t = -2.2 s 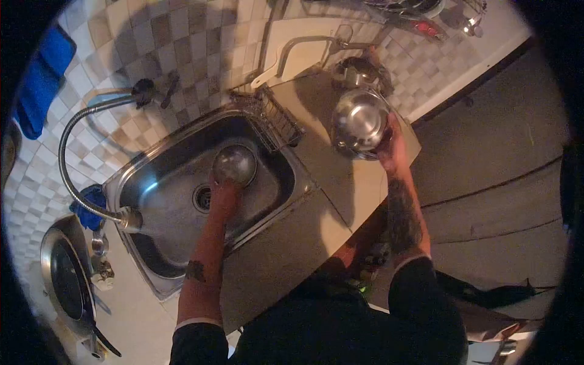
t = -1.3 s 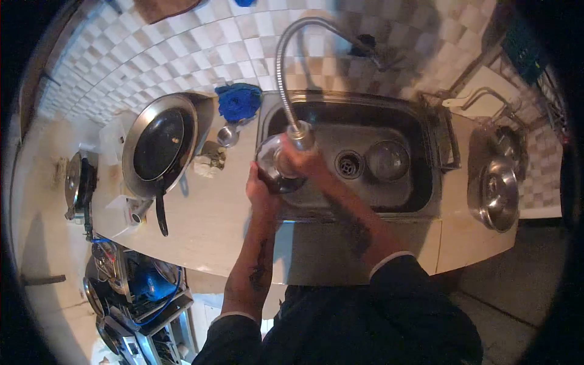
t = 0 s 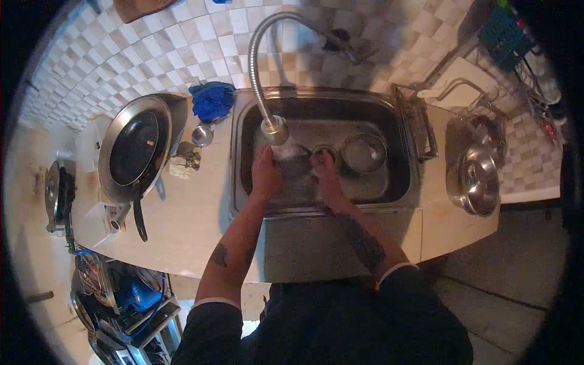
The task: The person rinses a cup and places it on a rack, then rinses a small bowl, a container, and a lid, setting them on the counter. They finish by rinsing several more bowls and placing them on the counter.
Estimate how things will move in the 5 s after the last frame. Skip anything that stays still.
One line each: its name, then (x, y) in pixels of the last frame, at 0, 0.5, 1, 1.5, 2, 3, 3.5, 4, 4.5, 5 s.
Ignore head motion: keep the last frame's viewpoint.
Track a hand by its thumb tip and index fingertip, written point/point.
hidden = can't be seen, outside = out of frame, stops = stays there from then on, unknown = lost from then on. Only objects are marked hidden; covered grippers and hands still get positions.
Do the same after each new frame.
small steel bowl: (292, 162) (385, 143) (481, 174) (480, 180) (480, 180) (480, 180) (480, 180) (480, 180) hidden hidden
small steel bowl: (363, 152) (366, 155) (369, 157) (284, 154) (275, 154) (283, 159) (287, 147) (315, 170) (484, 162) (478, 175)
small steel bowl: hidden hidden hidden (359, 159) (359, 159) (359, 159) (358, 161) (358, 162) (358, 164) (274, 158)
left hand: (275, 164)/(275, 147) (341, 171)/(341, 155) (348, 152)/(350, 155) (249, 163)/(258, 164) (245, 155)/(255, 148) (269, 173)/(255, 166) (284, 160)/(282, 149) (292, 161)/(294, 158) (345, 171)/(347, 168) (245, 151)/(253, 153)
right hand: (322, 153)/(318, 152) (397, 156)/(403, 131) (494, 180)/(495, 174) (273, 184)/(273, 164) (298, 137)/(286, 137) (298, 175)/(296, 156) (318, 151)/(303, 134) (337, 168)/(327, 149) (495, 181)/(491, 156) (438, 191)/(436, 175)

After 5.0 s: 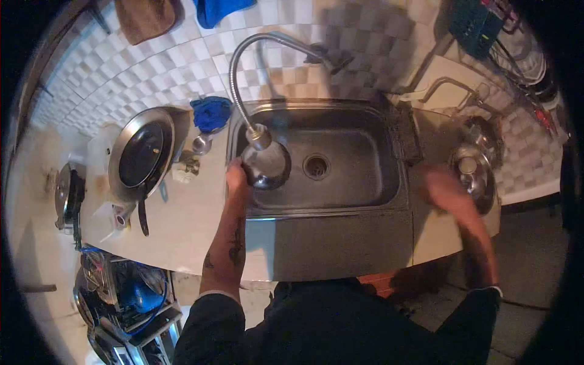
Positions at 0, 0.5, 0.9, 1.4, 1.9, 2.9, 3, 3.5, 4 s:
small steel bowl: (266, 164) (263, 164) (268, 161) (265, 165) (284, 154) (278, 171) (278, 171) (305, 164) (464, 175)
left hand: (238, 158)/(246, 160) (242, 160)/(246, 160) (277, 163)/(274, 152) (270, 164)/(270, 150) (270, 180)/(270, 164) (261, 169)/(263, 153) (257, 171)/(259, 155) (283, 164)/(291, 148) (461, 197)/(475, 164)
right hand: (420, 190)/(419, 174) (273, 151)/(273, 150) (281, 155)/(274, 153) (286, 151)/(269, 151) (296, 142)/(297, 141) (299, 163)/(295, 135) (314, 126)/(318, 94) (325, 143)/(332, 118) (489, 174)/(479, 170)

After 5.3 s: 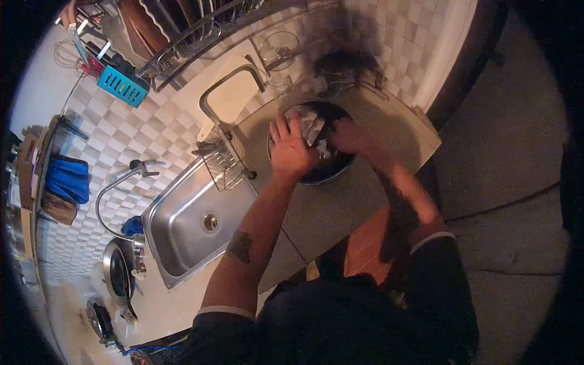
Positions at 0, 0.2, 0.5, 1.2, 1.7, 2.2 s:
small steel bowl: hidden hidden hidden (307, 148) (291, 146) (287, 147)
small steel bowl: hidden hidden hidden hidden (201, 205) (164, 266)
small steel bowl: (302, 130) (303, 135) (306, 134) (292, 103) (201, 203) (162, 264)
left hand: (313, 148)/(294, 113) (313, 162)/(288, 119) (313, 167)/(303, 118) (275, 122)/(276, 91) (204, 218)/(202, 210) (170, 275)/(169, 270)
right hand: (333, 143)/(332, 138) (318, 136)/(320, 136) (330, 109)/(322, 112) (331, 136)/(333, 131) (285, 144)/(304, 146) (289, 140)/(292, 135)

